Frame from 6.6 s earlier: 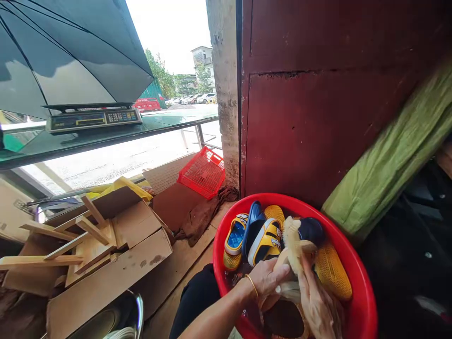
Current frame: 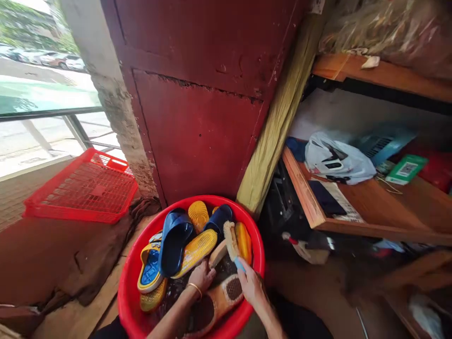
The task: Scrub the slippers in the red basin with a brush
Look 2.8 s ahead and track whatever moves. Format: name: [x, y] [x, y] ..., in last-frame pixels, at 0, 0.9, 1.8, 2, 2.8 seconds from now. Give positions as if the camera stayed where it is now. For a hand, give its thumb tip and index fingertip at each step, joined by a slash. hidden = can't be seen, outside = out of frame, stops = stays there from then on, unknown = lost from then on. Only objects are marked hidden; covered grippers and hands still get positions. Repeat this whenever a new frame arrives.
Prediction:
scrub brush with blue handle: [234, 250] [225, 262] [255, 257] [256, 255] [259, 250]
small beige clog with red charm: [218, 254] [210, 259] [208, 244] stops
yellow slipper with green cartoon: [244, 243] [244, 243] [244, 243] [244, 243] [246, 255]
navy blue slide slipper: [175, 242] [175, 242] [187, 237] [184, 242] [184, 242]
left hand: [212, 274]/[211, 266] [203, 267]/[202, 259] [200, 236]/[194, 229] [242, 277]/[241, 266] [234, 254]/[231, 250]
right hand: [240, 273]/[236, 262] [231, 274]/[226, 259] [263, 277]/[256, 268] [264, 271]/[256, 264] [269, 272]/[259, 263]

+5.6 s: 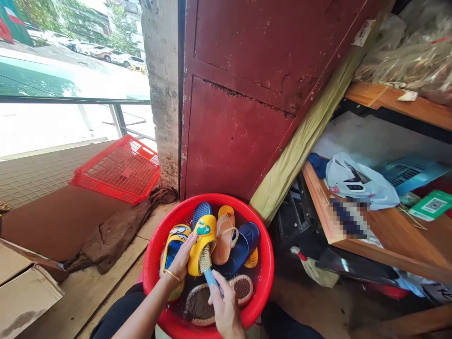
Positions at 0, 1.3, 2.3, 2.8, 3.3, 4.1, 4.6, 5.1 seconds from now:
scrub brush with blue handle: [208, 269] [206, 266] [215, 243] [219, 238] [219, 260] [226, 239] [217, 271] hidden
yellow slipper with green cartoon: [202, 244] hidden [200, 252] hidden hidden [215, 247] [217, 247] [216, 251]
right hand: [215, 284]/[211, 272] [209, 275]/[201, 273] [223, 269]/[217, 253] [224, 261]/[220, 248] [229, 284]/[223, 266] [236, 261]/[229, 249] [229, 299]/[219, 280] unknown

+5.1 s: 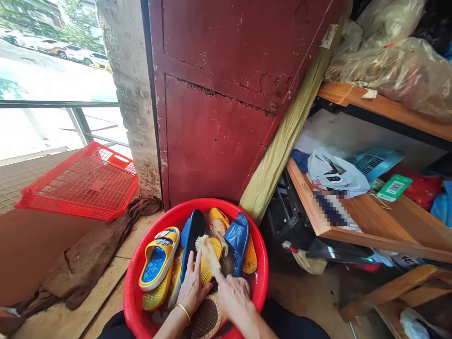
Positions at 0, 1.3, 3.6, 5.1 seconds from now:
scrub brush with blue handle: hidden [220, 259] [242, 243] [217, 268]
yellow slipper with green cartoon: [209, 260] [208, 262] [204, 237] [204, 237]
large beige sandal with brown tread: [214, 313] [214, 313] hidden [200, 308]

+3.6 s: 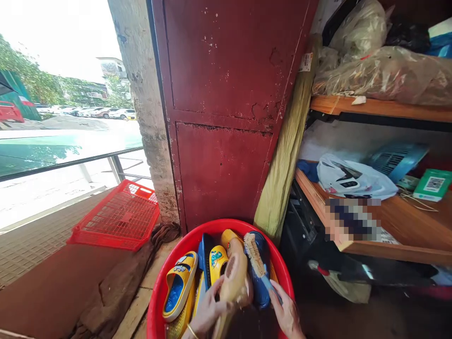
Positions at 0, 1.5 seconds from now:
scrub brush with blue handle: [258, 264] [235, 294]
right hand: [271, 289]/[266, 281] [245, 328]/[238, 308]

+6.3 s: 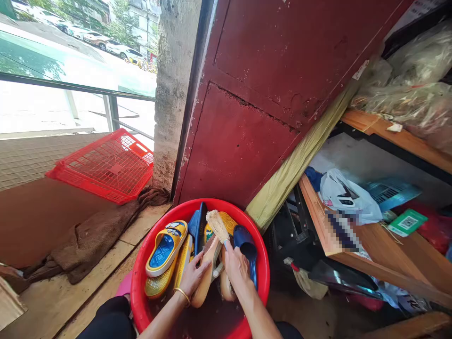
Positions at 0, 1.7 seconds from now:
scrub brush with blue handle: [222, 234] [220, 296]
large beige sandal with brown tread: [206, 271] [208, 282]
left hand: [212, 259]/[209, 252] [205, 316]/[204, 286]
right hand: [230, 258]/[227, 245] [226, 326]/[223, 301]

